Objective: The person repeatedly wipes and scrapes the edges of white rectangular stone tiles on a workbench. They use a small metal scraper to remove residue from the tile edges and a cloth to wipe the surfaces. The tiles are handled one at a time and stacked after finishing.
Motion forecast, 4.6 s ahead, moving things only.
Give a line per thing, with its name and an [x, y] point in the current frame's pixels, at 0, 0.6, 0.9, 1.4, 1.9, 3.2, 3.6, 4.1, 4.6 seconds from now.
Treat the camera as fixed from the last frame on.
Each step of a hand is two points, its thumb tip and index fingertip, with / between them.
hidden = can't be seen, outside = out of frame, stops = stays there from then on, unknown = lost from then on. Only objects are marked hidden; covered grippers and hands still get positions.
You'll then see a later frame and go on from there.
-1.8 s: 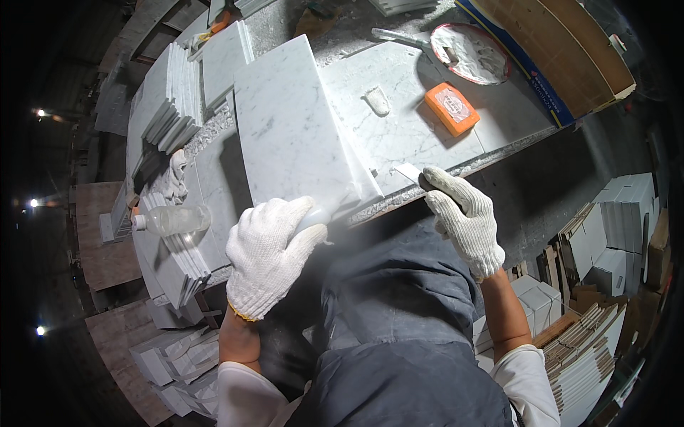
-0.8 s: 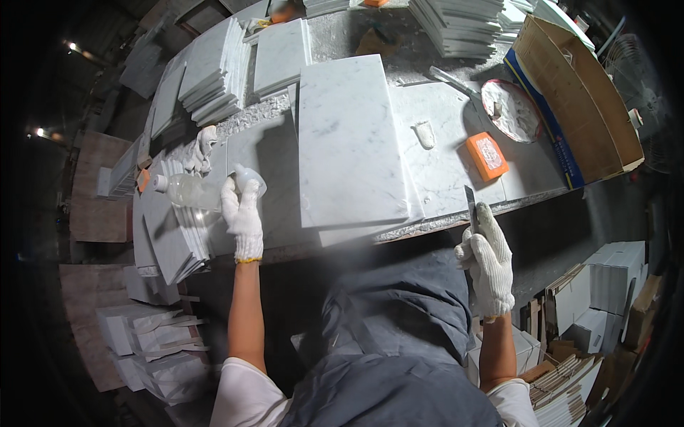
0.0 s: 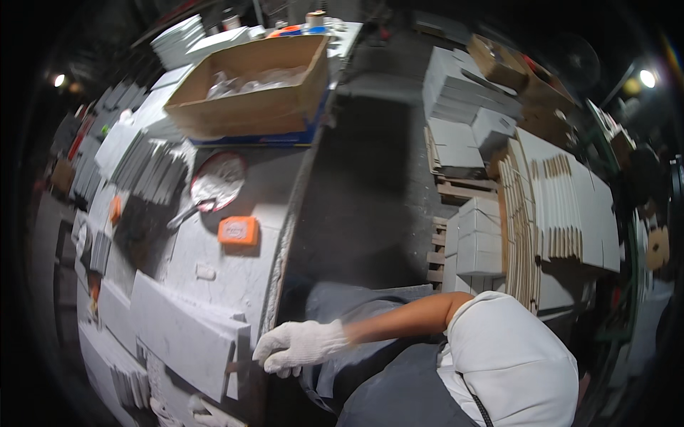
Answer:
small flat metal scraper: hidden hidden hidden [271, 360] [297, 330] [201, 379] [198, 379] [202, 383] [214, 394]
left hand: [197, 419]/[188, 406] [223, 359]/[205, 348] [247, 348]/[222, 332] [262, 382]/[225, 357] [248, 404]/[231, 405] [236, 391]/[222, 391] [235, 391]/[221, 390] [234, 393]/[231, 386] [235, 392]/[236, 387]
right hand: [267, 367]/[260, 362] [293, 367]/[283, 366] [299, 362]/[286, 360] [304, 359]/[278, 349] [311, 338]/[304, 334] [219, 376]/[205, 368] [218, 374]/[200, 369] [216, 373]/[198, 372] [227, 378]/[208, 381]

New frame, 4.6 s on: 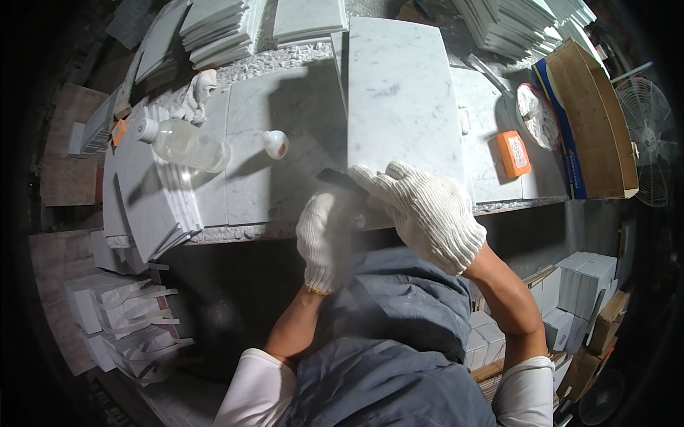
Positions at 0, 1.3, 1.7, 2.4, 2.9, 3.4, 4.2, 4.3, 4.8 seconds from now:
small flat metal scraper: [340, 179] [489, 213] [486, 184] [434, 174] [434, 175] [432, 179] [434, 174] [423, 217] [488, 222]
left hand: [351, 205]/[350, 199] [453, 194]/[456, 144] [429, 222]/[434, 194] [408, 209]/[395, 160] [404, 207]/[392, 161] [405, 207]/[392, 162] [405, 203]/[391, 159] [405, 205]/[391, 162] [461, 240]/[459, 181]
right hand: [387, 197]/[361, 167] [498, 230]/[492, 216] [501, 207]/[493, 192] [464, 188]/[455, 170] [462, 198]/[454, 179] [460, 201]/[452, 182] [463, 198]/[446, 180] [463, 223]/[447, 210] [500, 243]/[492, 219]

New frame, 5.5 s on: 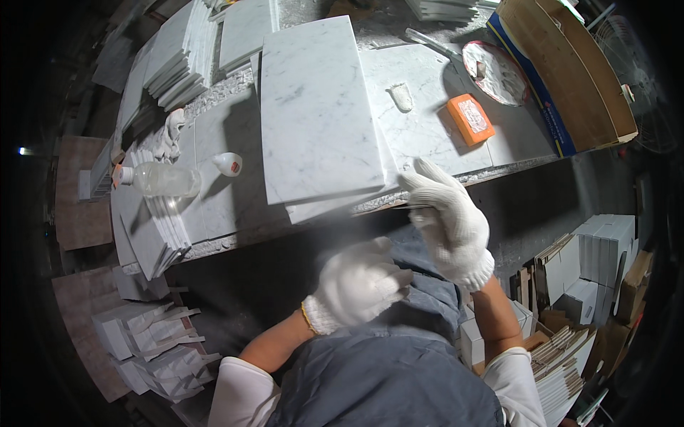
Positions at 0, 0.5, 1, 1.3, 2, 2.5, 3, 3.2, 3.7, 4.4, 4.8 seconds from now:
white rectangular marble tile: [318, 107] [318, 107] [318, 107] [318, 107] [315, 105] [305, 100] [307, 103] [309, 105] [314, 104] stops
small flat metal scraper: hidden hidden hidden [484, 212] [509, 154] [521, 98] stops
small white folded cloth pad: [401, 97] [401, 97] [401, 97] [401, 97] [401, 97] [401, 97] [401, 97] [399, 96] [408, 84] [346, 158] [348, 174]
left hand: [400, 291]/[407, 277] [405, 291]/[407, 278] [404, 295]/[408, 283] [405, 284]/[409, 270] [276, 198]/[252, 174] [251, 187]/[232, 170] [252, 197]/[233, 183] [266, 195]/[245, 181] [268, 193]/[248, 178] stops
right hand: [419, 209]/[416, 197] [389, 213]/[384, 194] [442, 214]/[440, 200] [471, 226]/[468, 221] [518, 177]/[521, 160] [530, 103]/[533, 97] [442, 110]/[446, 91] [400, 100]/[413, 87] [404, 82]/[407, 80] [359, 171]/[364, 158] [367, 178]/[369, 167]

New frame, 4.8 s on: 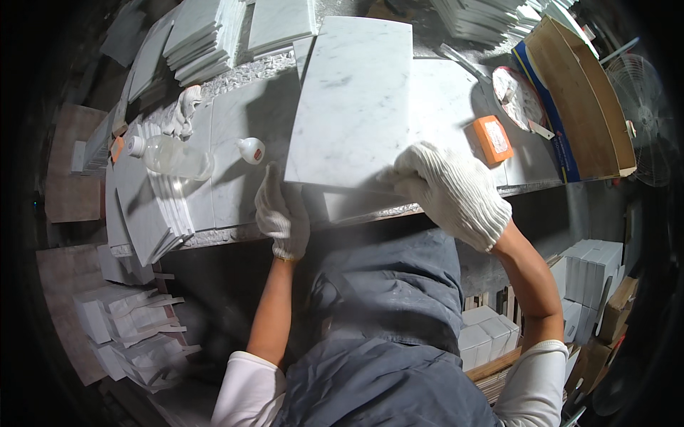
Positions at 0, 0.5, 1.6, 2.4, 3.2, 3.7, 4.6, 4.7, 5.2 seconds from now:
small white folded cloth pad: [389, 177] [295, 158] [428, 116] [426, 138] [426, 138] [427, 135] [391, 44] [388, 38] [385, 28]
left hand: [292, 186]/[273, 165] [293, 186]/[282, 168] [301, 186]/[281, 165] [375, 116]/[380, 81] [454, 266]/[468, 228] [322, 152]/[291, 120] [380, 120]/[376, 90] [381, 122]/[375, 92] [379, 126]/[372, 96]
right hand: [406, 183]/[410, 173] [305, 154]/[309, 147] [434, 135]/[430, 107] [460, 184]/[465, 161] [458, 187]/[463, 173] [421, 147]/[433, 127] [396, 40]/[408, 40] [393, 37]/[405, 36] [386, 30]/[404, 32]

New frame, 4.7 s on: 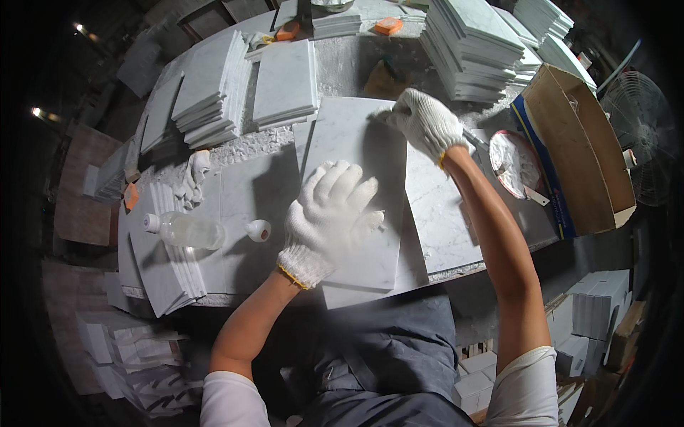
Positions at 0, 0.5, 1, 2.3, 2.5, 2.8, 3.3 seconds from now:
white rectangular marble tile: [357, 187] [357, 187] [357, 187] [350, 181] [349, 180] [347, 176] [344, 173]
small white folded cloth pad: [385, 117] [382, 106] [438, 175] stops
left hand: [376, 214]/[371, 184] [374, 217]/[368, 187] [378, 176]/[368, 137] [327, 222]/[289, 184] [324, 210]/[284, 194] [324, 204]/[298, 196] [313, 190]/[312, 184]
right hand: [390, 116]/[402, 113] [383, 108]/[401, 108] [440, 187]/[439, 166] [435, 304]/[434, 291] [431, 306]/[431, 292] [414, 312]/[413, 299] [417, 309]/[417, 296]

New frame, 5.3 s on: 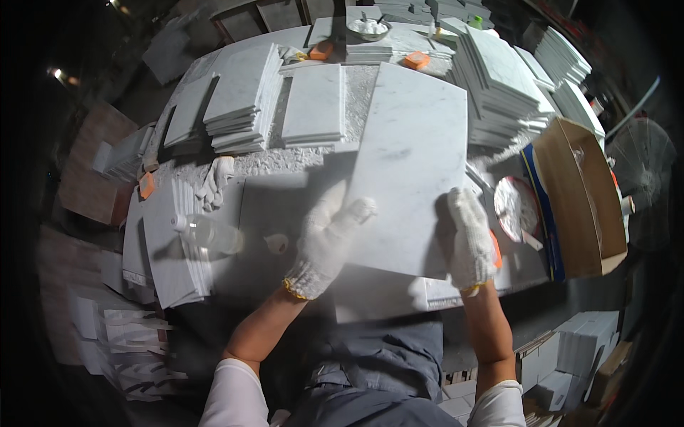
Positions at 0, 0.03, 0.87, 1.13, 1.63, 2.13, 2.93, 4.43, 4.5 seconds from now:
white rectangular marble tile: [408, 165] [407, 155] [370, 100] [372, 102] [369, 94] [279, 61] [205, 96] [186, 101] [186, 101]
left hand: [368, 204]/[357, 178] [365, 198]/[351, 172] [388, 270]/[386, 237] [388, 266]/[386, 237] [391, 269]/[387, 238] [357, 254]/[373, 231] [410, 265]/[400, 225] [397, 266]/[395, 228] [394, 263]/[387, 220]
right hand: [460, 197]/[445, 195] [459, 182]/[444, 183] [397, 100]/[394, 106] [397, 105]/[394, 110] [397, 94]/[390, 97] [311, 49]/[304, 58] [226, 92]/[222, 86] [231, 73]/[235, 70] [259, 71]/[258, 64]

